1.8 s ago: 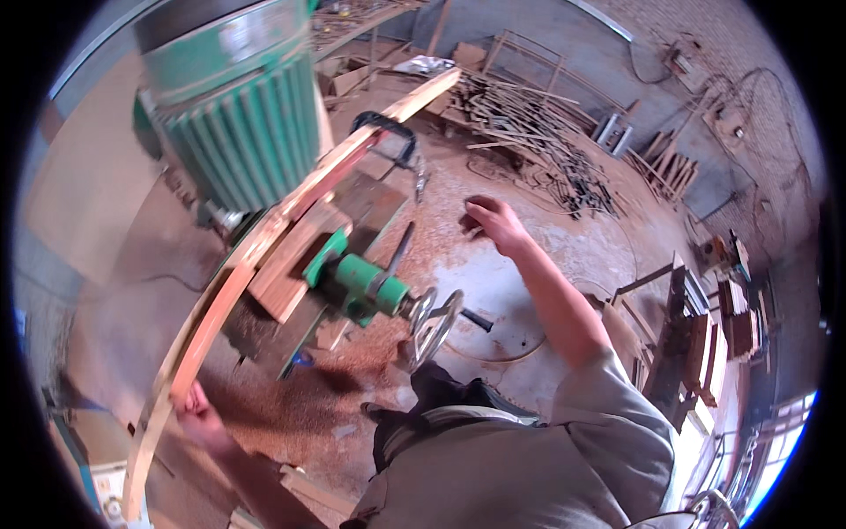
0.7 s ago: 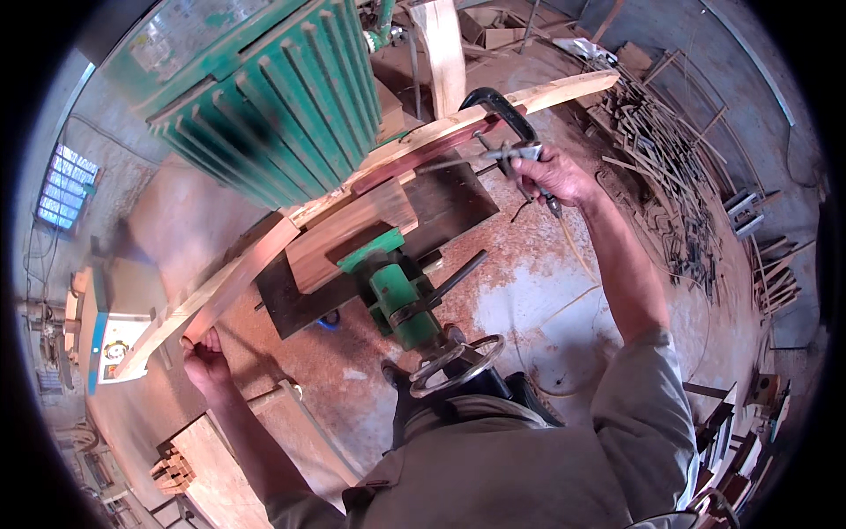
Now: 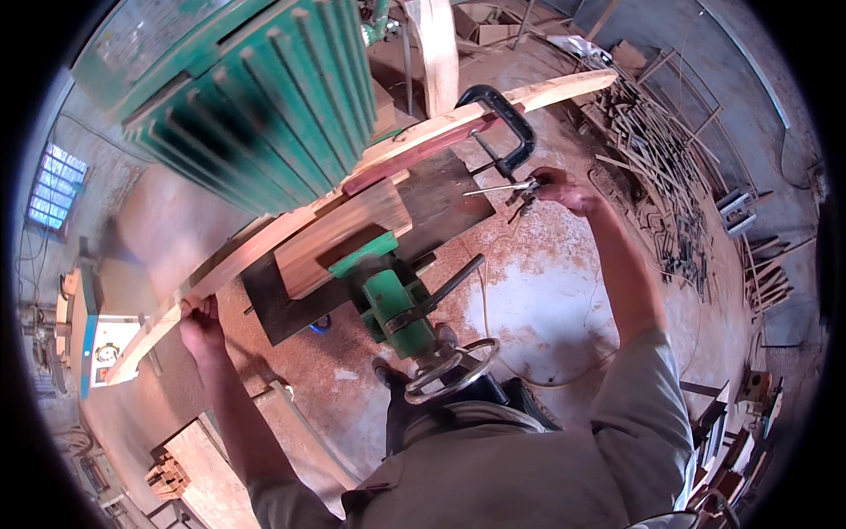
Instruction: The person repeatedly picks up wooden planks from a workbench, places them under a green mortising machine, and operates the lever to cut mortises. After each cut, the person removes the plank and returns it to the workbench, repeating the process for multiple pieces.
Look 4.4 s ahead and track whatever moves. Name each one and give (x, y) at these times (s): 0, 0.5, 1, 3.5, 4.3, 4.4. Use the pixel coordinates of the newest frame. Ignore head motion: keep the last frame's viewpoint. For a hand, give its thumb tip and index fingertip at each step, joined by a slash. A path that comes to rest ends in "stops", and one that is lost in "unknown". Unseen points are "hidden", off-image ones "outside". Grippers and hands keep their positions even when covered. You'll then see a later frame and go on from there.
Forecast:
short reddish wooden plank: (258, 246) (280, 238) (292, 228) (279, 241) (282, 235) (282, 235)
metal vise locking lever: (451, 284) (451, 284) (452, 286) (348, 329) stops
long green feed lever with white grip: (379, 16) hidden hidden (771, 72) (675, 219) (668, 226)
left hand: (186, 298)/(190, 294) (218, 276)/(222, 272) (232, 267)/(236, 261) stops
right hand: (539, 194)/(531, 181) (569, 173)/(566, 163) (504, 241)/(486, 244) unknown

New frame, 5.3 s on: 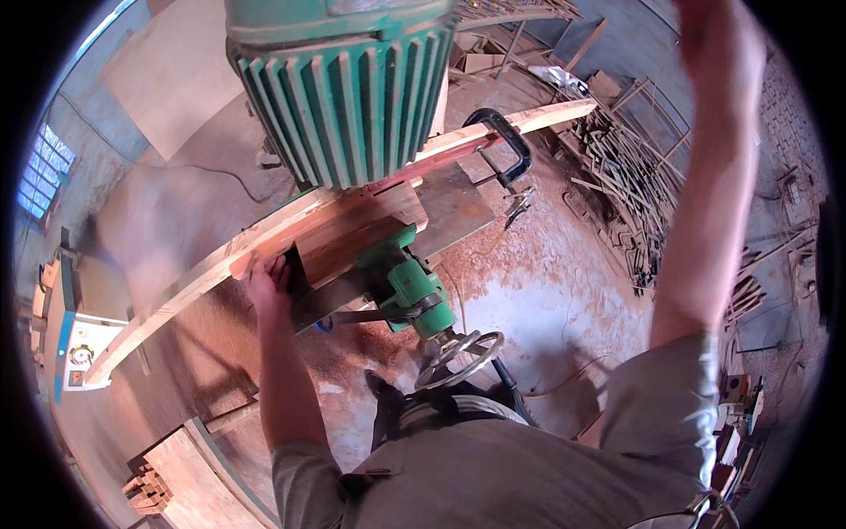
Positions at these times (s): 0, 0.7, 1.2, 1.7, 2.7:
short reddish wooden plank: (296, 230) (271, 248) (193, 311) (270, 314) (275, 244)
left hand: (253, 260)/(256, 258) (228, 275)/(240, 272) (200, 321)/(183, 314) (216, 379)/(229, 368) (212, 279)/(218, 272)

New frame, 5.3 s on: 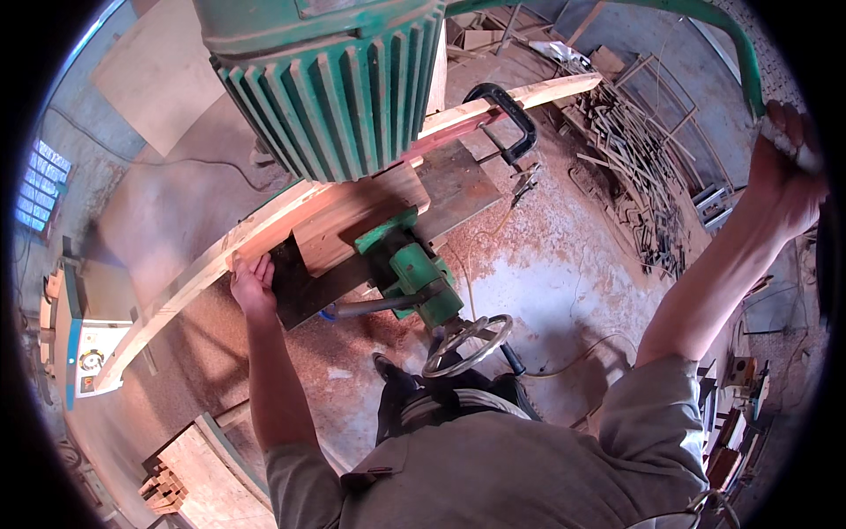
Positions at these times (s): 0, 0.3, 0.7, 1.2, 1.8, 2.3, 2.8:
metal vise locking lever: (371, 307) (371, 307) (371, 307) (371, 307) (371, 307) (371, 307) (479, 258)
long green feed lever with white grip: (740, 40) (734, 76) (717, 126) (676, 186) (686, 173) hidden hidden

